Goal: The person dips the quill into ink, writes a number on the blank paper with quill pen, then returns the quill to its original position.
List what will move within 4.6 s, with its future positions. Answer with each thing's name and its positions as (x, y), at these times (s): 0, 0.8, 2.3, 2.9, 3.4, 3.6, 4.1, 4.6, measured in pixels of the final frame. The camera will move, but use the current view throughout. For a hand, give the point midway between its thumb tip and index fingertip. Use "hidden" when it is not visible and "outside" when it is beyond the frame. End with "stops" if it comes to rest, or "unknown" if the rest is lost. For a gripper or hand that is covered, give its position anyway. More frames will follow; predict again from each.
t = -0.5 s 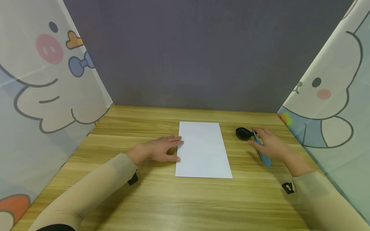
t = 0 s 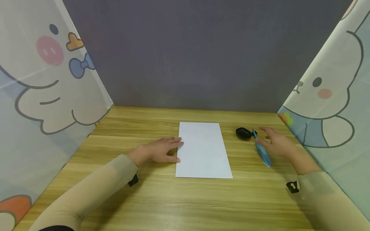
blue feather quill pen: (262, 151) (262, 151) (264, 151) (263, 134) (273, 119) (272, 117) (270, 114) (269, 112)
right hand: (261, 135) (264, 139) (263, 140) (265, 132) (263, 125) (262, 124) stops

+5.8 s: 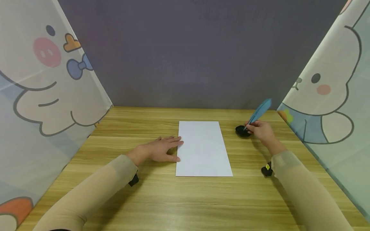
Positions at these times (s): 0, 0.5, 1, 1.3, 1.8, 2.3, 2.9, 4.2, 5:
blue feather quill pen: (258, 113) (257, 112) (255, 107) (248, 104) (232, 102) (222, 100) (215, 104) stops
right hand: (249, 124) (248, 124) (247, 119) (238, 116) (222, 113) (212, 112) (207, 115) stops

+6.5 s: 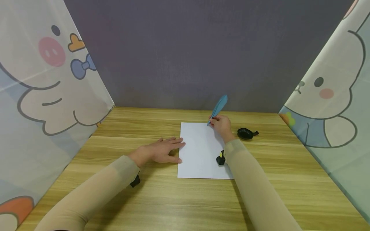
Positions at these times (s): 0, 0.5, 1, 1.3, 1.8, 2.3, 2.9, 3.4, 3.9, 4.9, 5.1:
blue feather quill pen: (217, 109) (217, 109) (214, 109) (213, 109) (211, 110) (209, 110) (205, 111) (203, 111) (200, 113) (196, 115) (196, 116)
right hand: (211, 118) (210, 119) (207, 119) (206, 120) (205, 121) (203, 121) (199, 123) (196, 124) (193, 125) (189, 129) (189, 130)

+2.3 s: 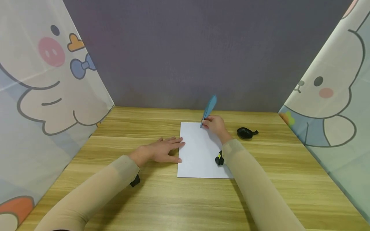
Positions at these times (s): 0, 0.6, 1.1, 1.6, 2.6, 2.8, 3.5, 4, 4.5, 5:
blue feather quill pen: (209, 110) (205, 110) (203, 111) (200, 112) (196, 115) (195, 115) (193, 117) (192, 119) (191, 120) (190, 122)
right hand: (203, 121) (199, 123) (196, 124) (193, 125) (189, 129) (188, 130) (186, 133) (185, 135) (185, 136) (185, 138)

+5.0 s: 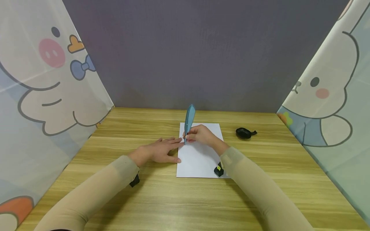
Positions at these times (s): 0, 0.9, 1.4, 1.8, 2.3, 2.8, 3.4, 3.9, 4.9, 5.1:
blue feather quill pen: (189, 122) (188, 126) (187, 127) (187, 129) (187, 132) (189, 135) (192, 138) (194, 140) (203, 141) (205, 141)
right hand: (184, 138) (183, 143) (183, 146) (183, 147) (183, 150) (185, 154) (188, 157) (191, 160) (201, 161) (203, 161)

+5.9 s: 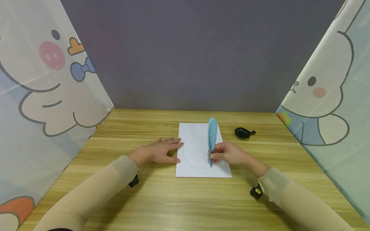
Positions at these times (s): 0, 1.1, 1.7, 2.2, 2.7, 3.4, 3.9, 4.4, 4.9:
blue feather quill pen: (212, 140) (219, 135) (221, 131) (222, 128) (222, 126) (221, 123) (220, 120) (218, 119) (215, 118)
right hand: (210, 160) (218, 154) (219, 150) (220, 146) (220, 143) (220, 139) (218, 136) (215, 133) (213, 132)

